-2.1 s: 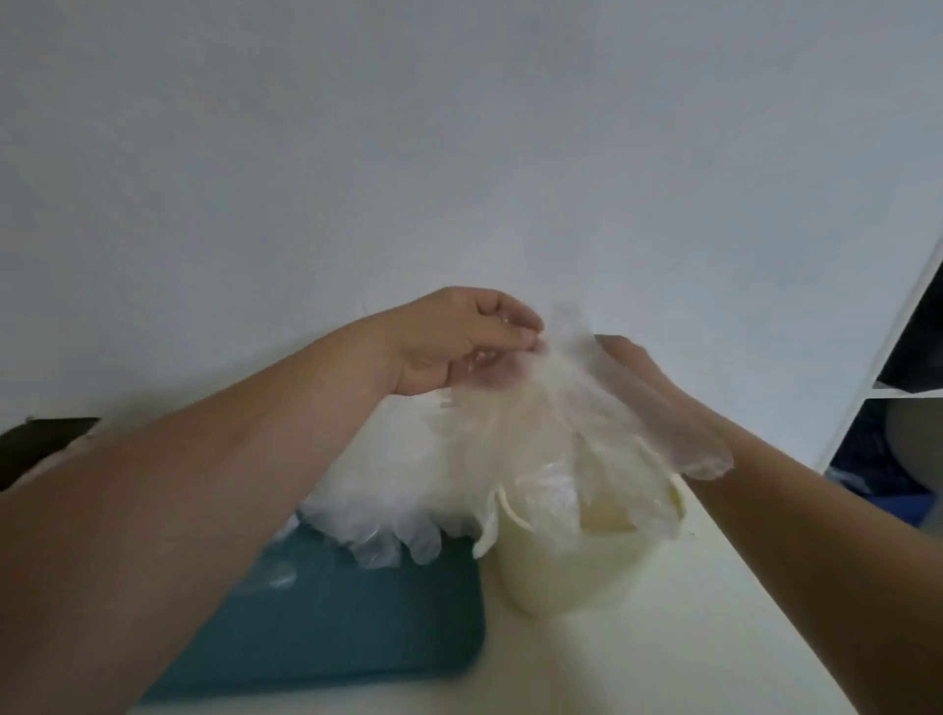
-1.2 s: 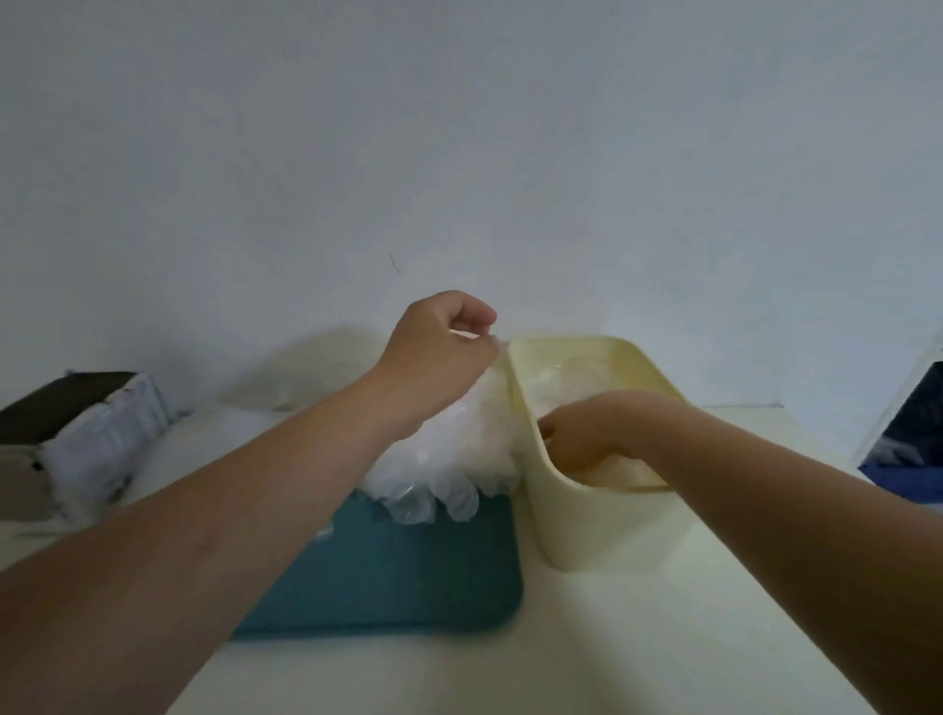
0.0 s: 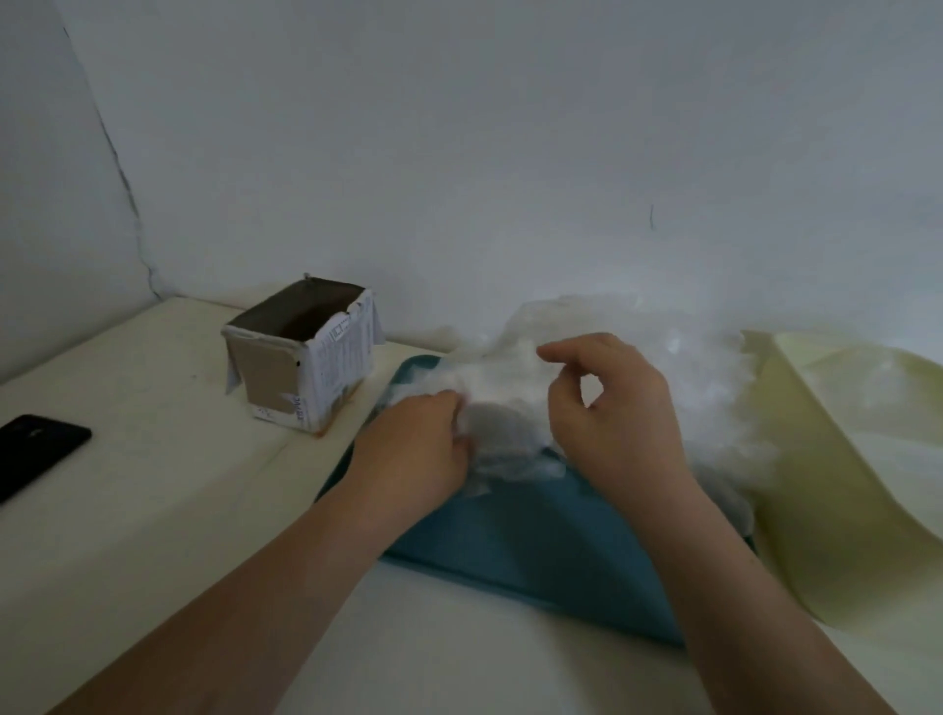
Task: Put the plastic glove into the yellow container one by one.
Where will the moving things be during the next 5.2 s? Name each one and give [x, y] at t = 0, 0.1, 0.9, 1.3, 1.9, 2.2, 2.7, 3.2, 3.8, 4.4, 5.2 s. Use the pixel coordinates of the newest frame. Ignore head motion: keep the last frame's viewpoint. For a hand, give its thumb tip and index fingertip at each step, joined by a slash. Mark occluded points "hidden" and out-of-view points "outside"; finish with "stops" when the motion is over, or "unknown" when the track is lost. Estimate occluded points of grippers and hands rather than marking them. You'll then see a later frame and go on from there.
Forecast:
clear plastic glove: [494, 420] [496, 420] [568, 406] [529, 393] [530, 429] [539, 413] [538, 475] [518, 459] [535, 432] [766, 388] outside
left hand: [463, 424]/[465, 410] [479, 419]/[476, 401] [495, 376]/[549, 363] [469, 333]/[469, 279] [514, 372]/[510, 388] [434, 357]/[435, 368] [438, 433]/[422, 460] [465, 376]/[466, 366] [459, 315]/[474, 328] [586, 220]/[589, 215] outside
right hand: [569, 372]/[542, 345] [531, 385]/[513, 355] [603, 309]/[541, 379] [589, 351]/[573, 361] [552, 357]/[539, 375] [611, 320]/[589, 340] [534, 381]/[525, 405] [519, 412]/[505, 412] [556, 375]/[549, 396] [939, 288]/[899, 316] outside

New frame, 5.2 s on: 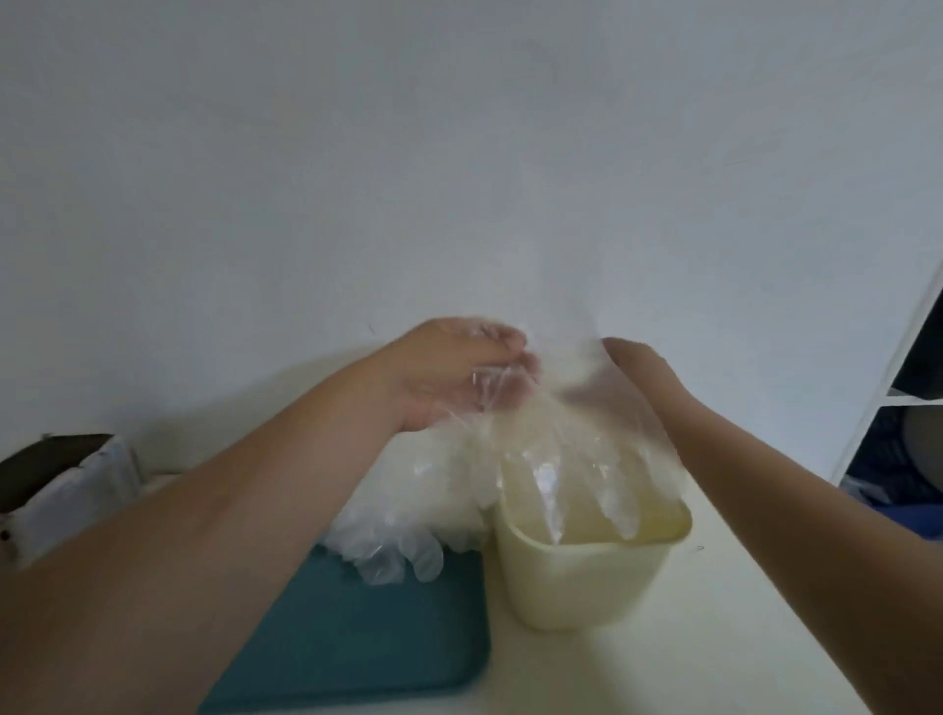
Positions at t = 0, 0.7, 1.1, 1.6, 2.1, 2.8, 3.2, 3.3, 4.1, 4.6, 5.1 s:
clear plastic glove: [560, 420] [550, 470] hidden hidden hidden hidden hidden hidden hidden hidden hidden
clear plastic glove: hidden hidden hidden [237, 523] [208, 506] [240, 524] [219, 500] [221, 503] [223, 537] [228, 571] [207, 562]
left hand: [523, 353]/[525, 346] [463, 373]/[458, 349] [372, 418]/[381, 397] [207, 545]/[217, 509] [179, 494]/[186, 505] [186, 493]/[219, 456] [178, 487]/[189, 482] [156, 474]/[163, 471] [146, 495]/[154, 504] [184, 557]/[129, 574] [155, 509]/[126, 515]
right hand: [587, 377]/[587, 357] [495, 518]/[491, 483] [478, 425]/[456, 404] [269, 500]/[272, 468] [244, 494]/[246, 466] [240, 471]/[237, 482] [266, 466]/[249, 465] [270, 459]/[259, 466] [271, 460]/[249, 478] [226, 503]/[226, 510] [209, 509]/[188, 522]

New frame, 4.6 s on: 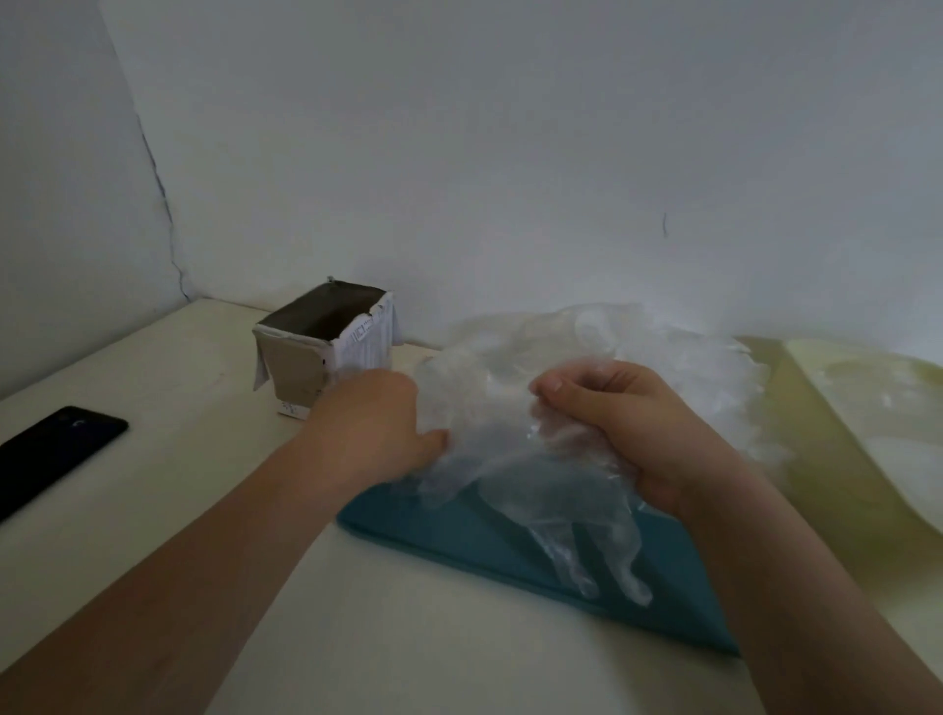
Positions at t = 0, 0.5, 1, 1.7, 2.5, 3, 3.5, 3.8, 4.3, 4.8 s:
clear plastic glove: [538, 457] [543, 444] [528, 445] [577, 423] [840, 455] [924, 360] outside outside [892, 453] hidden
left hand: [452, 426]/[405, 426] [451, 373]/[436, 372] [455, 367]/[481, 360] [526, 350]/[513, 252] [783, 331]/[782, 333] [802, 236]/[797, 245] outside [904, 413]/[922, 406] [813, 346]/[820, 331] [628, 389]/[646, 383]
right hand: [545, 387]/[534, 395] [549, 390]/[523, 397] [513, 411]/[493, 397] [582, 407]/[567, 401] outside/[926, 367] outside outside outside [839, 499]/[807, 450] [829, 402]/[739, 326]

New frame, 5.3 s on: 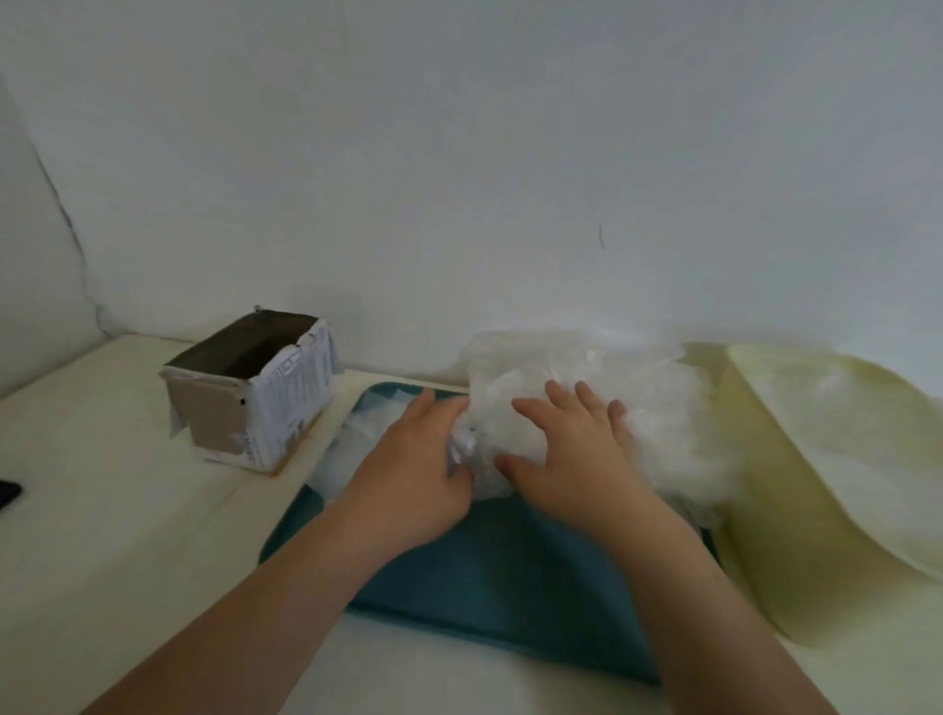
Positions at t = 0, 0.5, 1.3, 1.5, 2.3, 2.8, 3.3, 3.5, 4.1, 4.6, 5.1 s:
clear plastic glove: [464, 442] [434, 450] [508, 411] [492, 399] [502, 441] [478, 523] [469, 483] [473, 484] [476, 439] [448, 440] [521, 468]
left hand: [471, 462]/[480, 397] [409, 474]/[406, 446] [452, 412]/[513, 415] [401, 394]/[472, 281] [391, 384]/[383, 394] [394, 451]/[393, 466] [425, 385]/[435, 384] [442, 397]/[445, 390] [437, 379]/[447, 387] [309, 257]/[316, 251] [500, 285]/[518, 307]
right hand: [498, 448]/[511, 392] [509, 409]/[487, 382] [546, 348]/[494, 384] [546, 367]/[515, 374] [543, 365]/[531, 380] [483, 437]/[480, 457] [477, 404]/[456, 404] [490, 401]/[477, 412] [524, 383]/[508, 397] [511, 397]/[499, 418] [554, 421]/[539, 436]

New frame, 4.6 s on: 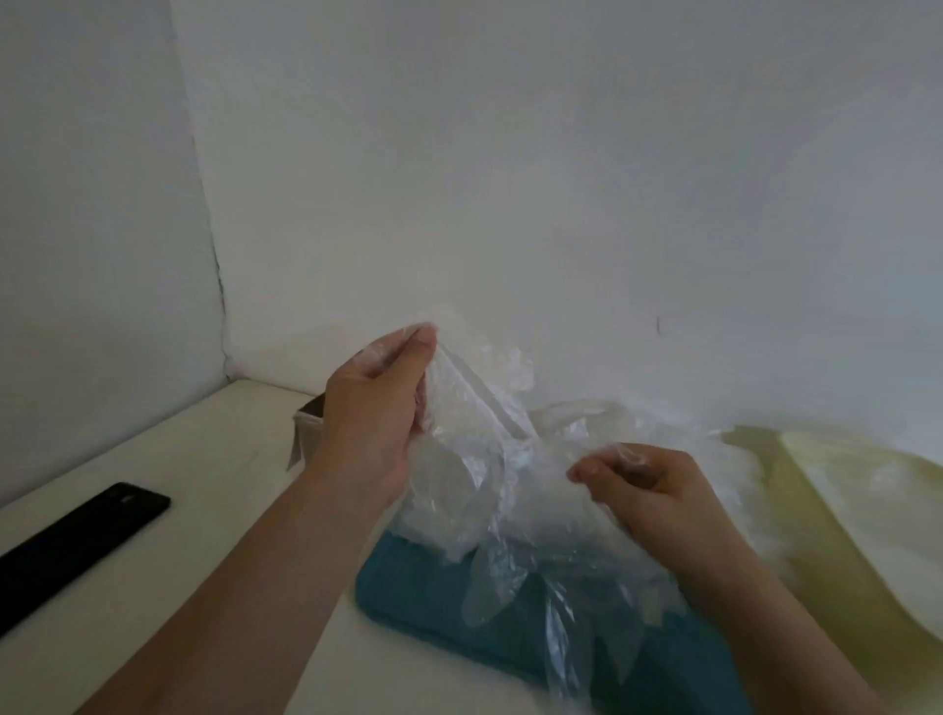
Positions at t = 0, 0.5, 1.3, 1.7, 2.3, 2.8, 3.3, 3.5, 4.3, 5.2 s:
clear plastic glove: [530, 494] [601, 520] [727, 576] [820, 506] outside [922, 572] [911, 576] hidden hidden hidden
clear plastic glove: hidden hidden hidden hidden hidden hidden hidden hidden [509, 485] [556, 465]
left hand: [432, 337]/[435, 332] [593, 375]/[607, 393] [680, 406]/[676, 403] [671, 364]/[666, 360] [928, 368]/[938, 357] [900, 454]/[877, 420] [785, 442]/[800, 421] [693, 448]/[713, 440] [496, 495]/[497, 481] [514, 408]/[525, 440]
right hand: [583, 462]/[574, 479] [629, 485]/[616, 496] [774, 515]/[764, 531] outside/[938, 465] [910, 478]/[938, 421] outside/[914, 490] [851, 573]/[838, 523] [805, 473]/[775, 453] [542, 487]/[540, 458] [573, 463]/[566, 463]

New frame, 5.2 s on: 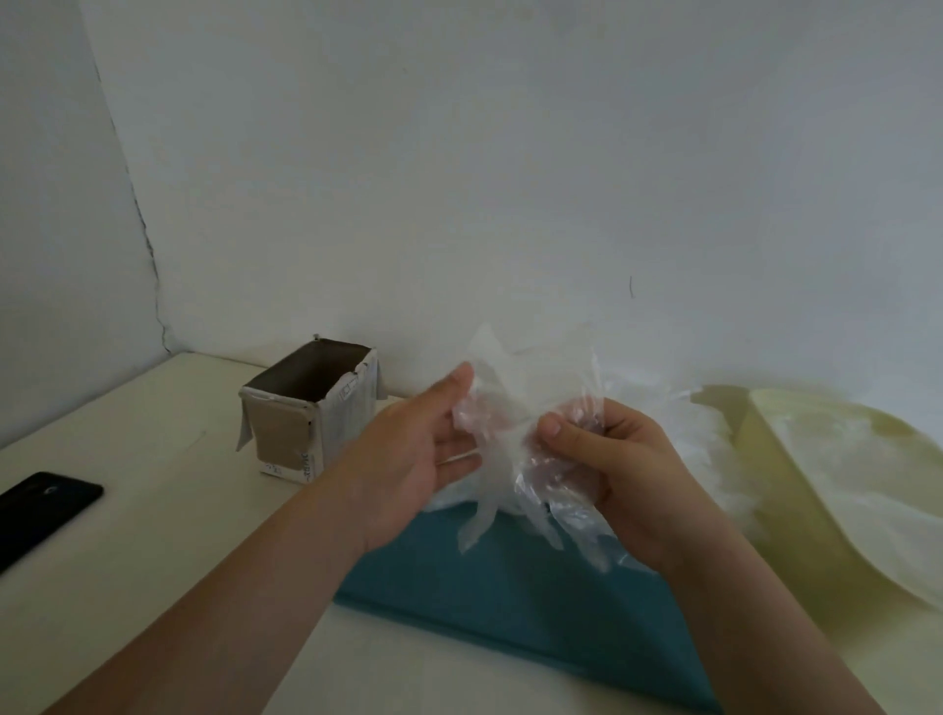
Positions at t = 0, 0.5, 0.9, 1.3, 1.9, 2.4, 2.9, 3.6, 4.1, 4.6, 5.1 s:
clear plastic glove: [528, 435] [493, 446] [528, 465] [537, 507] [519, 518] [492, 511] [506, 514] [529, 500] [763, 450] [835, 406] [896, 514]
left hand: [482, 377]/[494, 410] [464, 385]/[471, 392] [483, 432]/[478, 450] [432, 467]/[406, 465] [426, 389]/[428, 399] [461, 406]/[467, 385] [446, 400]/[447, 368] [482, 382]/[496, 387] [625, 335]/[622, 341] [897, 278]/[905, 287] [888, 444]/[870, 408]
right hand: [545, 433]/[538, 433] [567, 393]/[526, 434] [565, 411]/[551, 420] [534, 436]/[529, 455] [507, 477]/[517, 492] [488, 477]/[489, 485] [509, 471]/[528, 490] [556, 437]/[561, 444] [881, 366]/[870, 402] [847, 425]/[876, 444] outside

